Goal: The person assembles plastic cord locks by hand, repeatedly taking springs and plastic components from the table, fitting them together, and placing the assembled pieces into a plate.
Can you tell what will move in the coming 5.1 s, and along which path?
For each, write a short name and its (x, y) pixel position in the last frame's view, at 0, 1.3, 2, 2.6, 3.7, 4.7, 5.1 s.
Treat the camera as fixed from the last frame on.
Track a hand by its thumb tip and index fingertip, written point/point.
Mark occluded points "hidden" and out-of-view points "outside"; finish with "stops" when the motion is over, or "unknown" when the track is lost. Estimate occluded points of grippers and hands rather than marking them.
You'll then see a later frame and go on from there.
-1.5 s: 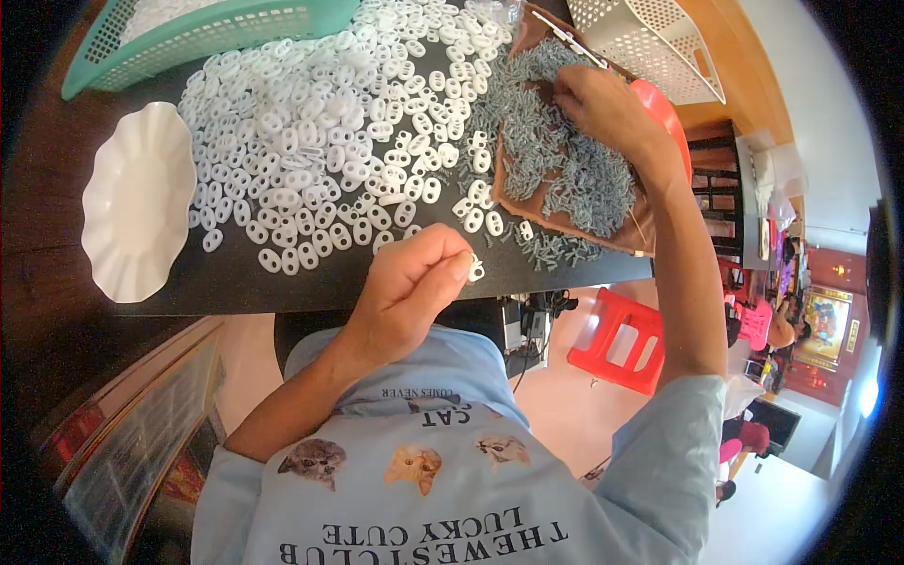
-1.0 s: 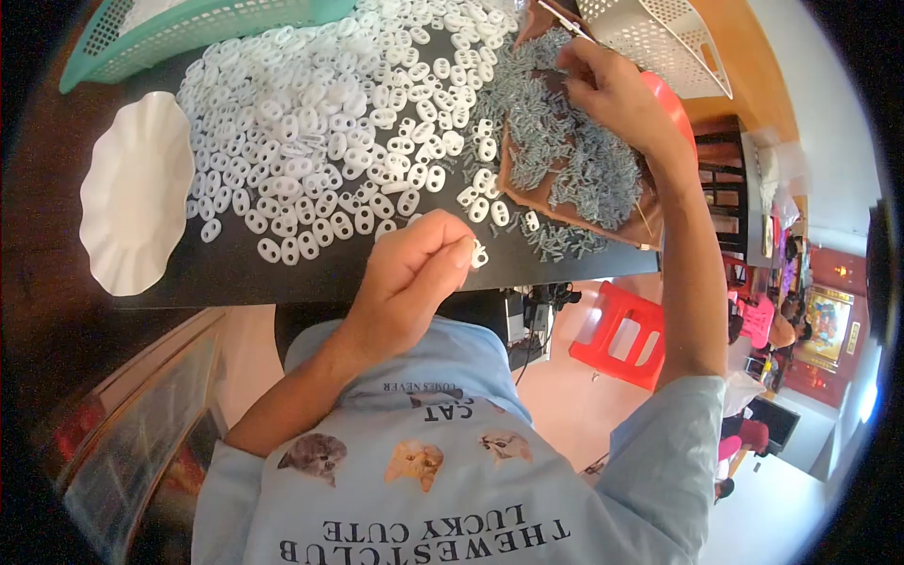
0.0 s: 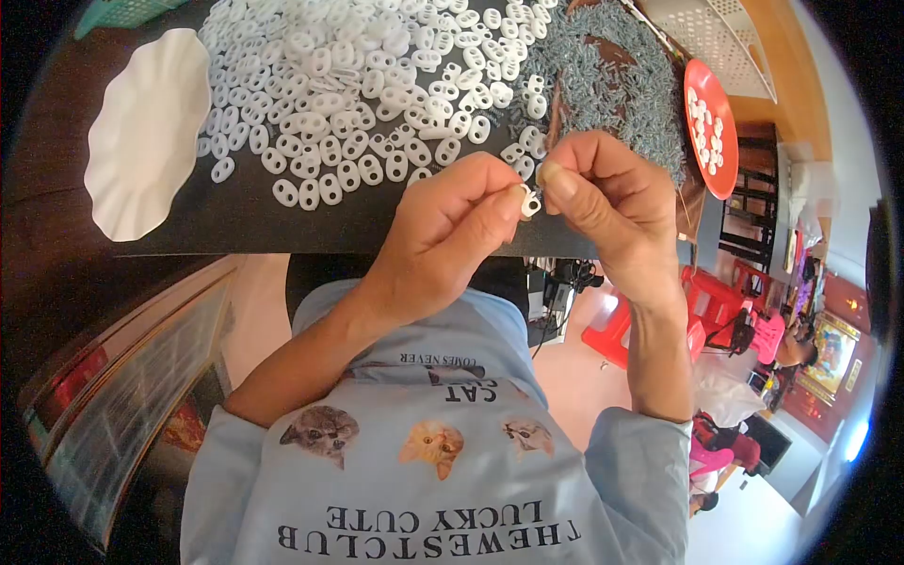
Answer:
white oval cord lock housing: hidden hidden hidden hidden hidden outside (504, 149)
left hand: (513, 192)/(520, 208) (515, 207)/(510, 222) (512, 205)/(511, 225) (511, 199)/(514, 222) (512, 195)/(510, 213) (511, 195)/(508, 206) (503, 187)/(518, 200)
right hand: (552, 174)/(547, 177) (534, 183)/(541, 206) (534, 193)/(545, 211) (546, 196)/(543, 203) outside outside (520, 145)/(514, 143)

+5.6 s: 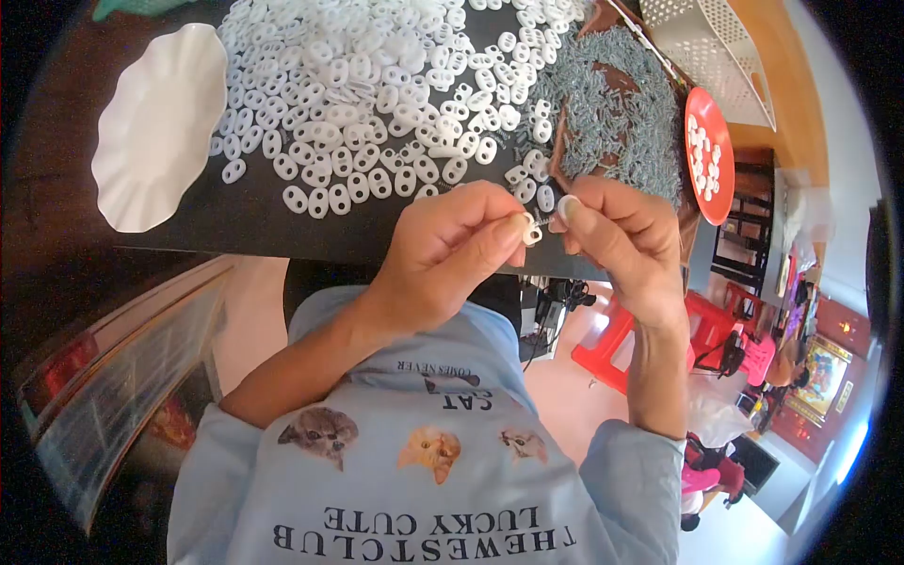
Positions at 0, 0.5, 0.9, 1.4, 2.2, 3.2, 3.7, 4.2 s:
white plastic cord lock plunger: (531, 232) (534, 241) (533, 241) (535, 238) (548, 253) stops
white oval cord lock housing: (566, 209) (558, 222) (557, 224) (544, 225) (545, 242) (549, 247) stops
left hand: (515, 221)/(521, 232) (514, 235)/(520, 251) (514, 235)/(517, 251) (519, 231)/(517, 249) (528, 234)/(526, 248) stops
right hand: (568, 211)/(560, 224) (570, 217)/(559, 236) (566, 218)/(556, 234) (549, 222)/(550, 242) (532, 263)/(550, 236) (539, 263)/(552, 231) (537, 259)/(549, 225) (523, 265)/(552, 240)

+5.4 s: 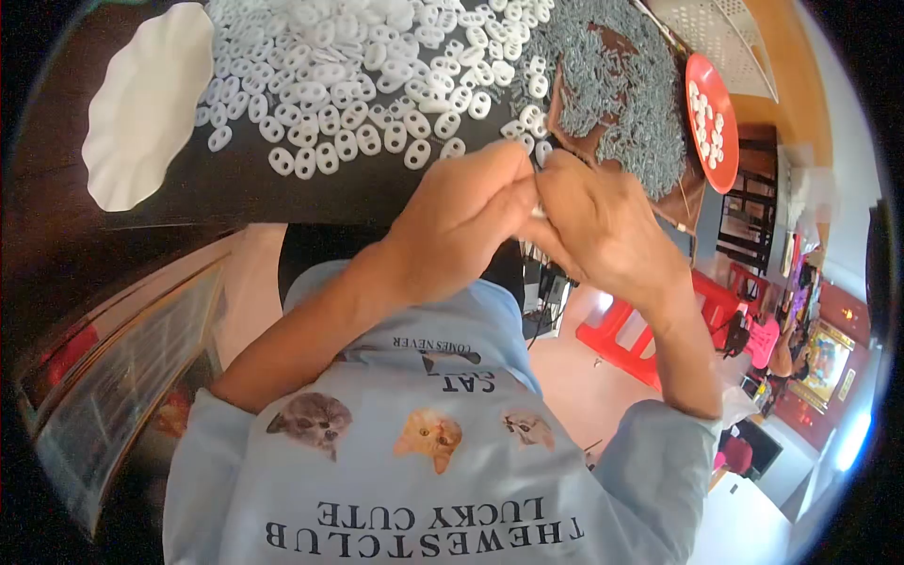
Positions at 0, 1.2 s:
left hand: (526, 179)/(511, 199) (538, 198)/(517, 223)
right hand: (521, 219)/(552, 200) (546, 232)/(560, 211)

